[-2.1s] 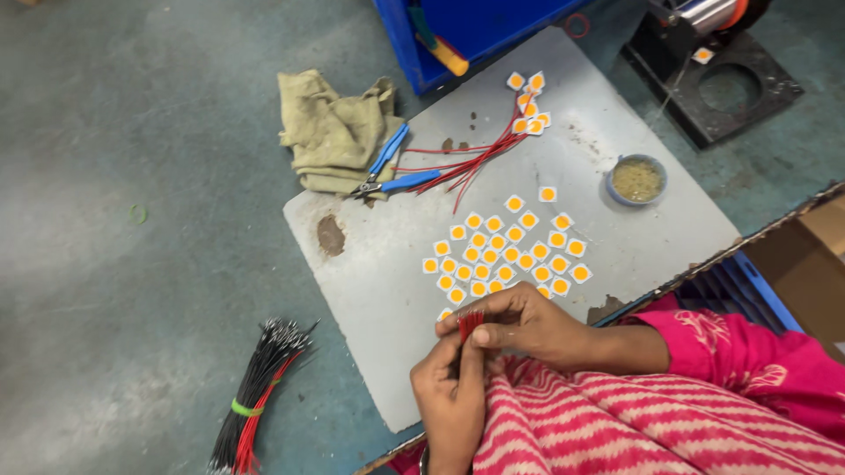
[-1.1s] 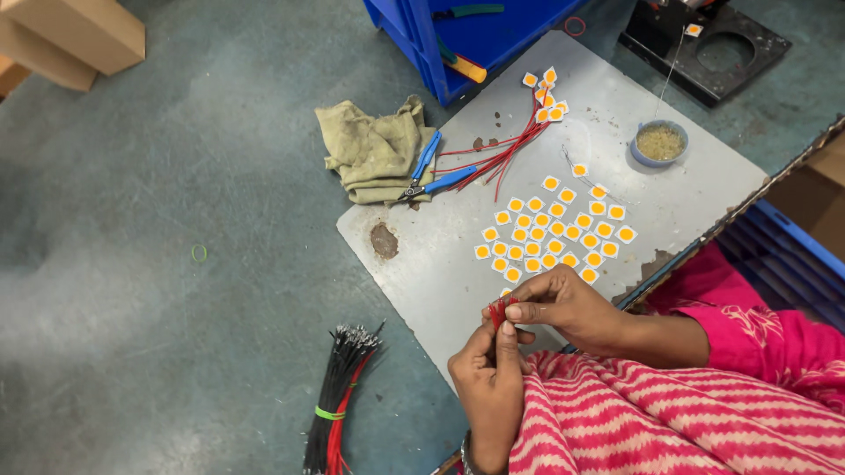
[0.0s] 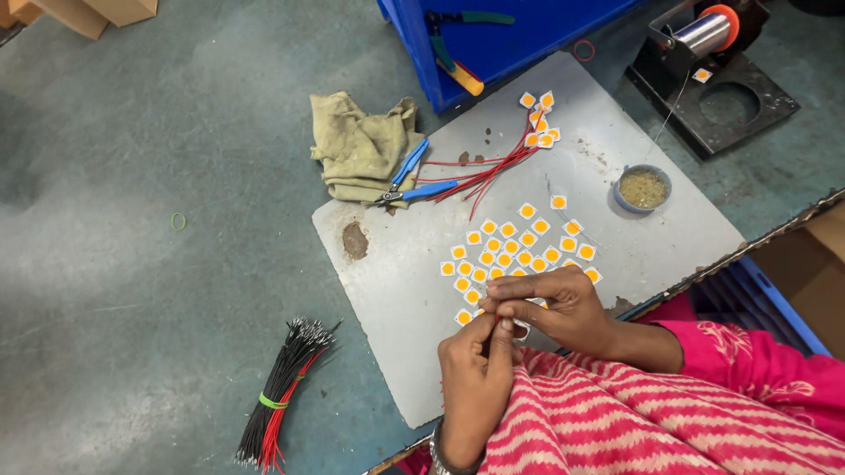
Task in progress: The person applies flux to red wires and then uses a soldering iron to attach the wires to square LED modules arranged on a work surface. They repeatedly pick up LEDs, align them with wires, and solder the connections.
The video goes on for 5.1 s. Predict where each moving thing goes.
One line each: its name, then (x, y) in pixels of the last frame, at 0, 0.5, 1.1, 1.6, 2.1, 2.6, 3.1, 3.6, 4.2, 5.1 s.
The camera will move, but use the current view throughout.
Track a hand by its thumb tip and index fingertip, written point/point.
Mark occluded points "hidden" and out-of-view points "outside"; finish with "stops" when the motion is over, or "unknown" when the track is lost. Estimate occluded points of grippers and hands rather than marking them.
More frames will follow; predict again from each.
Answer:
bunch of loose red wires: (494, 326) (500, 317) (508, 301) (526, 320) (524, 327) (528, 327) (522, 326) (514, 328) (506, 332) (501, 336)
small blue flux cup: (642, 190) (642, 190) (642, 190) (586, 234) (533, 294) (533, 300) (548, 270) (546, 274) (546, 288) (552, 286)
left hand: (507, 319)/(516, 325) (503, 321)/(508, 314) (506, 310)/(508, 326) (518, 323)/(510, 353) (509, 327)/(504, 357) (513, 323)/(509, 353) (512, 328)/(505, 360) (510, 330)/(506, 330) (505, 335)/(504, 346) (503, 335)/(502, 344)
right hand: (507, 309)/(495, 291) (512, 303)/(501, 291) (630, 229)/(696, 130) (582, 263)/(600, 199) (541, 316)/(553, 278) (543, 317)/(563, 290) (552, 288)/(604, 240) (549, 299)/(606, 249) (550, 309)/(586, 263) (552, 309)/(595, 262)

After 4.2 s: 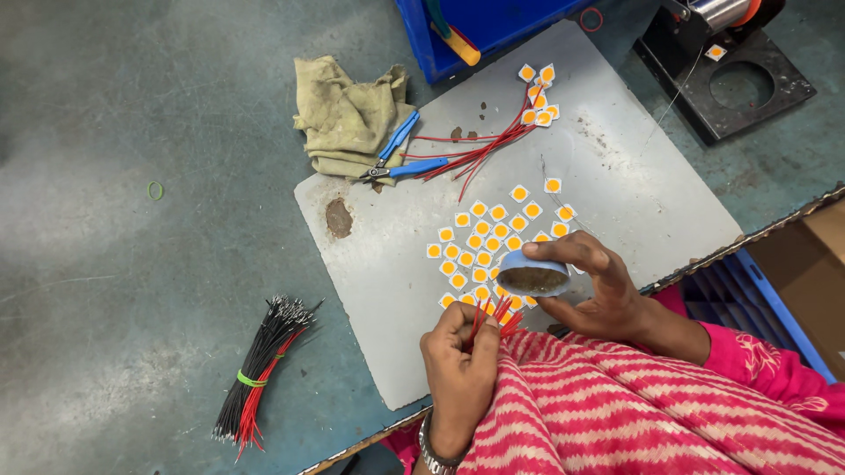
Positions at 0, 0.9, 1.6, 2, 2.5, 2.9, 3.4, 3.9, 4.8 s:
small blue flux cup: (533, 274) (540, 272) (536, 278) (531, 288) (532, 279) (532, 291) (531, 301) (537, 284) (540, 277)
right hand: (537, 296)/(576, 251) (539, 295)/(585, 251) (540, 302)/(588, 253) (534, 305)/(561, 275) (541, 309)/(597, 214) (537, 315)/(597, 260) (536, 321)/(595, 295) (540, 303)/(570, 270) (547, 301)/(607, 248)

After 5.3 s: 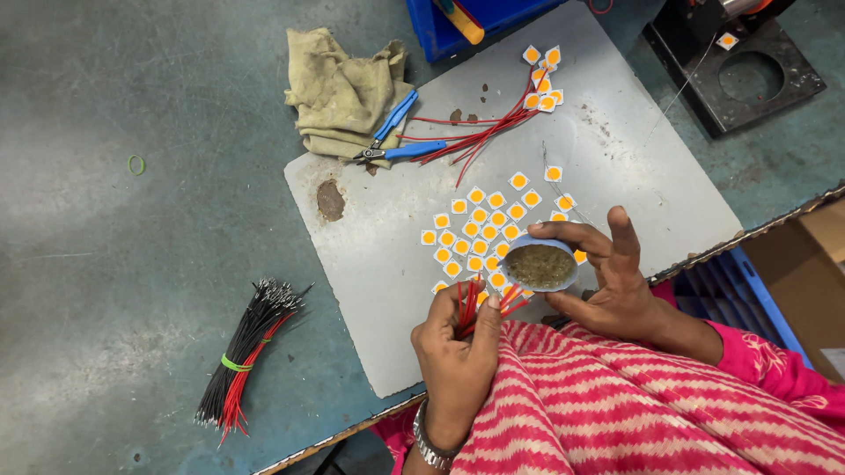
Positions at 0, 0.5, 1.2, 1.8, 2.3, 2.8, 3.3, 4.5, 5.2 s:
bunch of loose red wires: (473, 310) (479, 306) (477, 316) (474, 315) (467, 316) (469, 317) (475, 313) (461, 311) (461, 333)
small blue flux cup: (540, 263) (541, 263) (535, 281) (533, 281) (540, 271) (534, 284) (529, 294) (555, 285) (553, 270)
left hand: (491, 297)/(482, 296) (492, 306)/(487, 319) (493, 311)/(479, 335) (491, 307)/(477, 332) (486, 311)/(472, 336) (482, 319)/(469, 336) (488, 316)/(477, 336) (469, 313)/(468, 323) (504, 331)/(493, 307)
right hand: (547, 291)/(615, 210) (546, 290)/(615, 219) (538, 306)/(601, 269) (533, 301)/(581, 271) (543, 292)/(611, 248) (533, 311)/(600, 276) (528, 316)/(592, 295) (563, 308)/(642, 237) (560, 304)/(635, 193)

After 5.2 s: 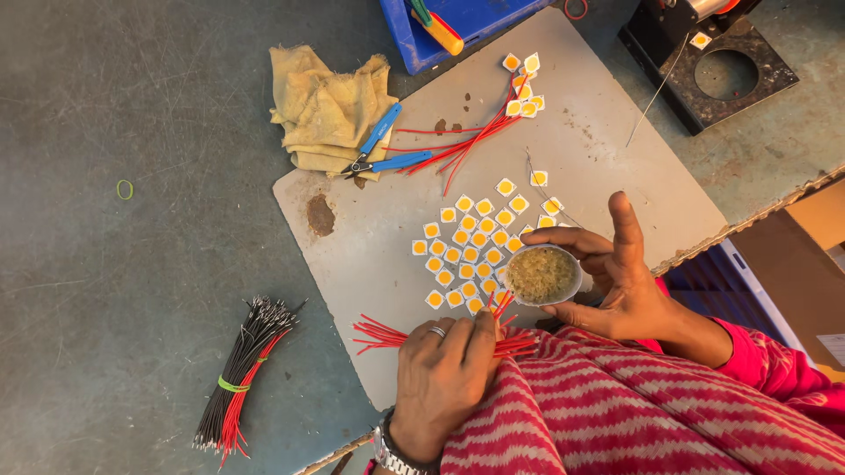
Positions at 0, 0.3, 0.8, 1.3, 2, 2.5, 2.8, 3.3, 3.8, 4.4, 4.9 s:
bunch of loose red wires: (456, 342) (452, 341) (448, 336) (447, 333) (475, 330) (460, 315) (453, 319) (448, 318) (429, 313) (413, 372) (422, 389)
small blue flux cup: (543, 274) (550, 268) (541, 275) (542, 275) (547, 254) (536, 288) (535, 304) (543, 311) (563, 254) (605, 251) (627, 283)
left hand: (498, 338)/(486, 315) (491, 339)/(478, 316) (491, 329)/(480, 319) (477, 320)/(476, 310) (486, 338)/(483, 335) (475, 316)/(465, 335) (467, 318)/(464, 334) (461, 317)/(460, 337) (453, 317)/(458, 329) (427, 358)/(425, 378) (440, 374)/(439, 380)
right hand: (552, 308)/(618, 195) (555, 303)/(628, 185) (551, 307)/(612, 188) (552, 307)/(607, 184) (555, 287)/(611, 167) (550, 311)/(595, 226) (546, 317)/(593, 260) (553, 320)/(609, 298) (567, 286)/(647, 198) (599, 276)/(723, 199) (617, 309)/(748, 257)

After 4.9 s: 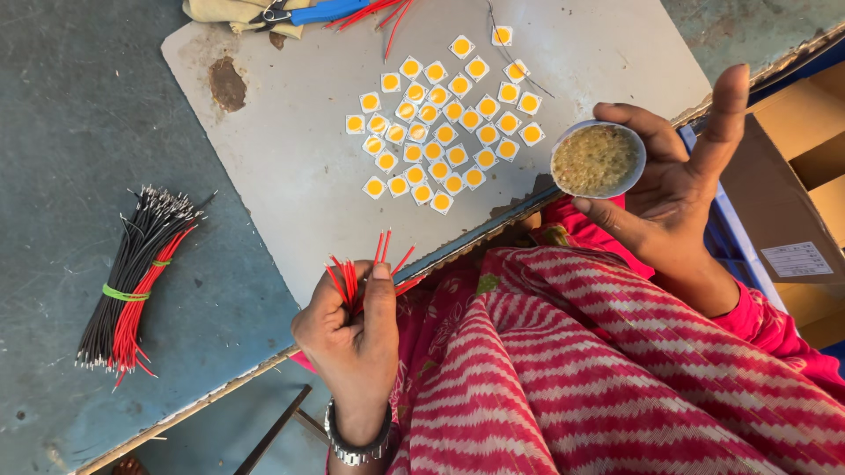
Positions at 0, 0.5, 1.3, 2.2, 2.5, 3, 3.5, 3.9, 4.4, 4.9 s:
bunch of loose red wires: (358, 286) (365, 279) (408, 237) (428, 237) (428, 238) (431, 238) (429, 238) (417, 223) (384, 252) (376, 301)
small blue flux cup: (597, 160) (548, 180) (500, 170) (489, 201) (490, 199) (492, 199) (497, 194) (510, 171) (522, 178) (519, 166)
left hand: (379, 268)/(378, 277) (383, 258)/(376, 252) (426, 222)/(417, 227) (448, 226)/(429, 249) (449, 227)/(428, 250) (450, 227)/(429, 250) (452, 225)/(430, 248) (442, 220)/(430, 230) (417, 245)/(407, 245) (406, 287)/(395, 279)
right hand: (583, 198)/(745, 98) (543, 227)/(672, 107) (502, 210)/(577, 92) (495, 238)/(562, 166) (496, 237)/(564, 160) (496, 239)/(566, 165) (499, 231)/(570, 155) (507, 211)/(597, 119) (517, 216)/(625, 124) (516, 206)/(642, 97)

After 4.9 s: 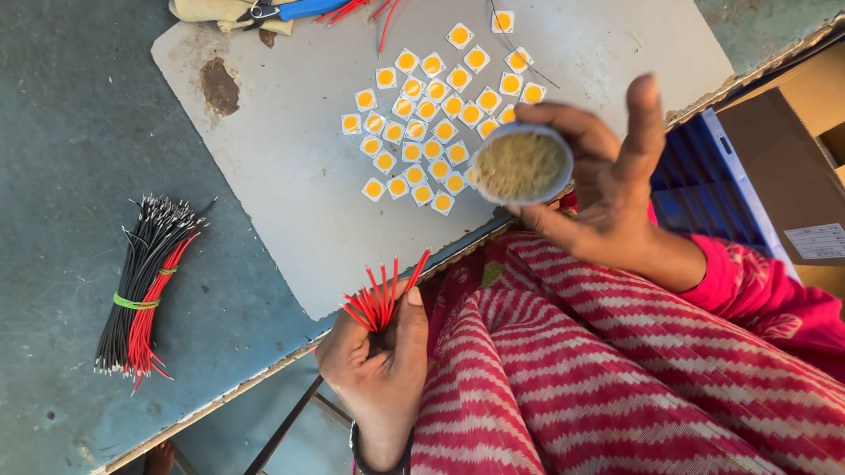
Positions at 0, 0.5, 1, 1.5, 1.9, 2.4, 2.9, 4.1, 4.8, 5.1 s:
bunch of loose red wires: (379, 306) (431, 270) (435, 257) (449, 253) (449, 252) (448, 252) (453, 248) stops
small blue flux cup: (522, 165) (518, 204) (505, 204) (505, 210) (505, 219) (509, 209) (507, 218) (512, 208) (511, 218) (511, 217)
left hand: (408, 291)/(397, 283) (452, 271)/(440, 281) (458, 252)/(449, 274) (465, 253)/(446, 278) (462, 251)/(446, 274) (461, 253)/(441, 277) (465, 251)/(446, 274) stops
right hand: (520, 204)/(651, 93) (519, 240)/(604, 147) (508, 238)/(580, 161) (507, 244)/(583, 196) (502, 250)/(578, 211) (505, 243)/(584, 197) (502, 252)/(580, 205) (508, 240)/(589, 189) (504, 250)/(584, 205) (506, 248)/(584, 202)

